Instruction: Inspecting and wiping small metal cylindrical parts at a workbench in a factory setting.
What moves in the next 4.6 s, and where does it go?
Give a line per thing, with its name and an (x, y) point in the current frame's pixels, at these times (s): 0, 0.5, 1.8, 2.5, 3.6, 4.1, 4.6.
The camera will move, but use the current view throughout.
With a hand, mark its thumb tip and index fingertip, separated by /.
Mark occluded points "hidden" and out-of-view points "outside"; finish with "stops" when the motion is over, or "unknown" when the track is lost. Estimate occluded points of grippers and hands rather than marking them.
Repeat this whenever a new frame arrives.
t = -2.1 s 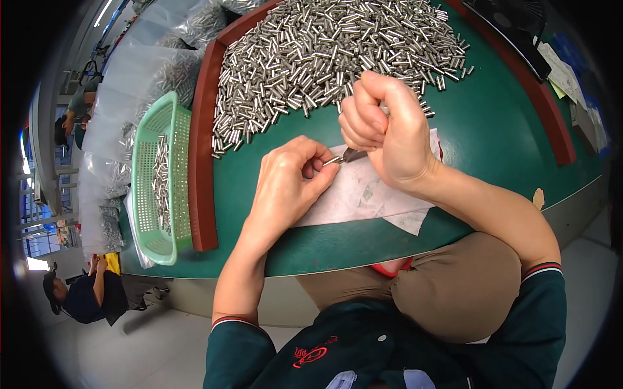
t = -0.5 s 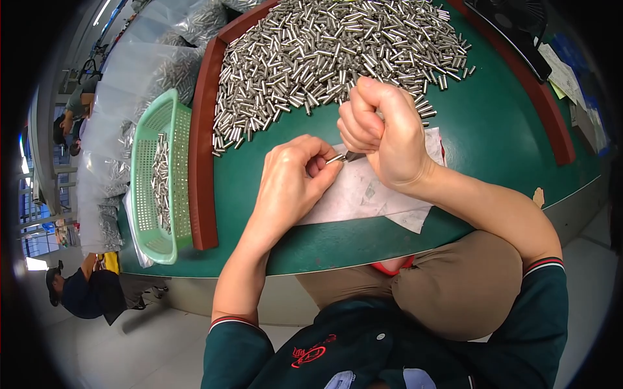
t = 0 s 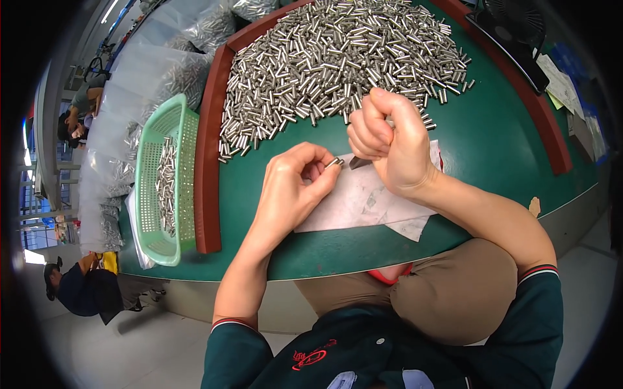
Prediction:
small steel cylinders: (334, 163) (313, 141) hidden hidden hidden hidden hidden
small steel cylinder: hidden hidden (313, 135) (308, 141) (340, 171) (340, 171) hidden
left hand: (331, 169)/(325, 166) (300, 140)/(321, 140) (305, 141)/(300, 140) (300, 139)/(314, 135) (331, 178)/(321, 179) (331, 178)/(323, 179) unknown

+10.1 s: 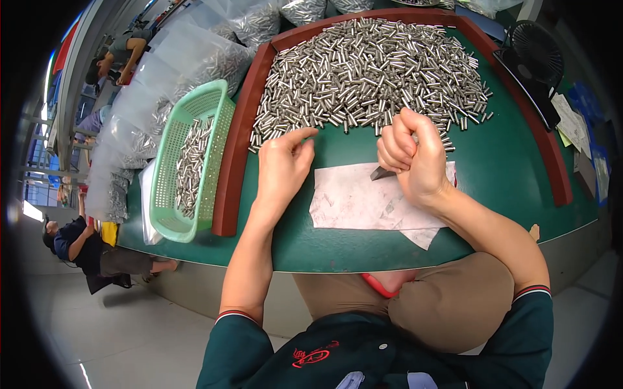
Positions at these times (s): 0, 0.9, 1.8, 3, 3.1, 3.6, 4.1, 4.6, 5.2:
dark metal scraper blade: (381, 173) (393, 157) (380, 170) (387, 162) (386, 162) (388, 160) (387, 163) hidden hidden
left hand: (309, 144)/(313, 136) (224, 295)/(223, 295) (160, 204)/(157, 193) (356, 116)/(351, 113) (359, 118)/(355, 118) (359, 116)/(355, 117) (341, 99)/(344, 95) (344, 111)/(348, 101) (351, 147)/(348, 135)
right hand: (400, 114)/(414, 150) (415, 100)/(432, 131) (411, 102)/(423, 141) (411, 96)/(426, 134) (411, 97)/(426, 135) (407, 96)/(424, 133) (425, 99)/(436, 137) (442, 107)/(443, 148) (454, 109)/(465, 151)

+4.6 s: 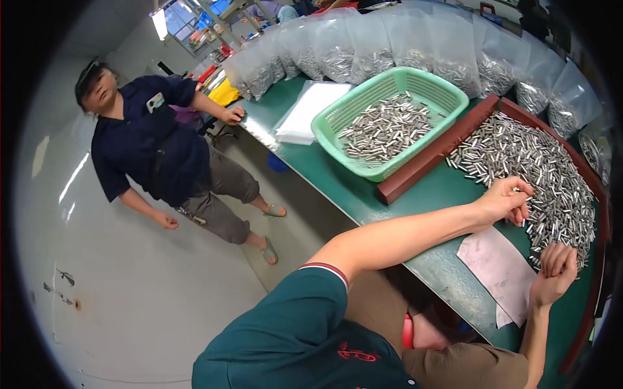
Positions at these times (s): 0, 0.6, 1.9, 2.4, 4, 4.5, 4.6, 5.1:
dark metal scraper blade: hidden hidden hidden (544, 292) (519, 272) hidden hidden hidden
small steel cylinder: hidden hidden hidden (503, 268) hidden (489, 271) (488, 271) (492, 265)
left hand: (522, 199)/(526, 194) (512, 225)/(519, 218) (490, 218)/(492, 202) (494, 267)/(503, 264) unknown
right hand: (571, 249)/(555, 273) (583, 256)/(567, 282) (576, 252)/(555, 271) (568, 317)/(545, 328) (545, 276)/(524, 295) unknown

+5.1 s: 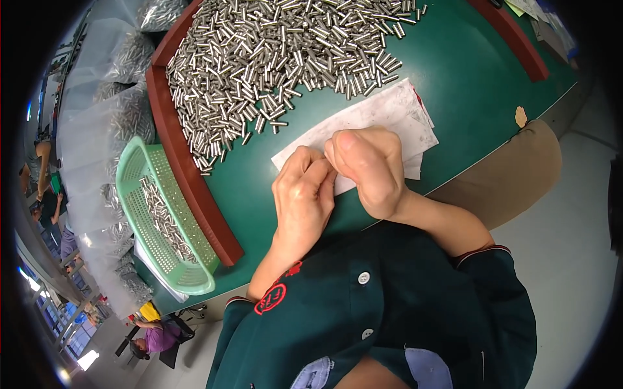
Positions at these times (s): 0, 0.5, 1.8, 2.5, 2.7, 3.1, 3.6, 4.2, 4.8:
dark metal scraper blade: hidden (350, 162) (347, 155) (341, 157) (339, 158) (335, 159) (336, 159) stops
small steel cylinder: hidden hidden (329, 159) (332, 159) (331, 158) (329, 157) (287, 145) hidden hidden
small steel cylinder: hidden hidden hidden hidden hidden hidden hidden (304, 141) (330, 156)
left hand: (329, 168)/(328, 166) (321, 163)/(322, 155) (326, 164)/(319, 163) (324, 164)/(318, 167) (324, 162)/(318, 165) (319, 160)/(313, 159) (274, 138)/(291, 136) (296, 148)/(290, 147) (324, 162)/(317, 163)
right hand: (343, 140)/(328, 182) (377, 98)/(387, 147) (386, 97)/(393, 146) (369, 101)/(379, 152) (350, 126)/(343, 170) (355, 111)/(366, 152) unknown

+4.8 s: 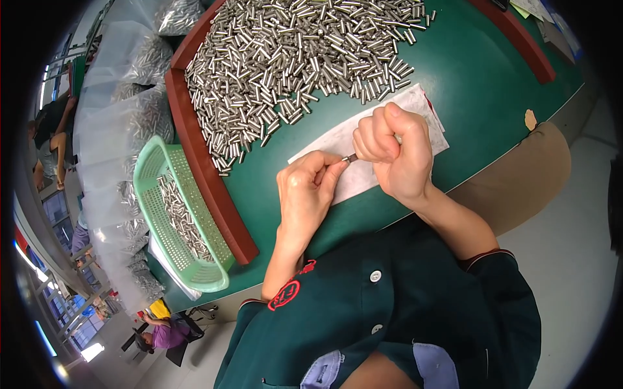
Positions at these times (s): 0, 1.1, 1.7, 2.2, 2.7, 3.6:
small steel cylinder: (345, 159) (345, 158) (300, 152) hidden hidden hidden
left hand: (338, 165)/(332, 165) (336, 164)/(331, 163) (278, 143)/(301, 147) (268, 143)/(257, 145) (329, 175)/(328, 165) (337, 175)/(331, 174)
right hand: (389, 104)/(395, 152) (368, 117)/(379, 156) (376, 107)/(389, 151) unknown

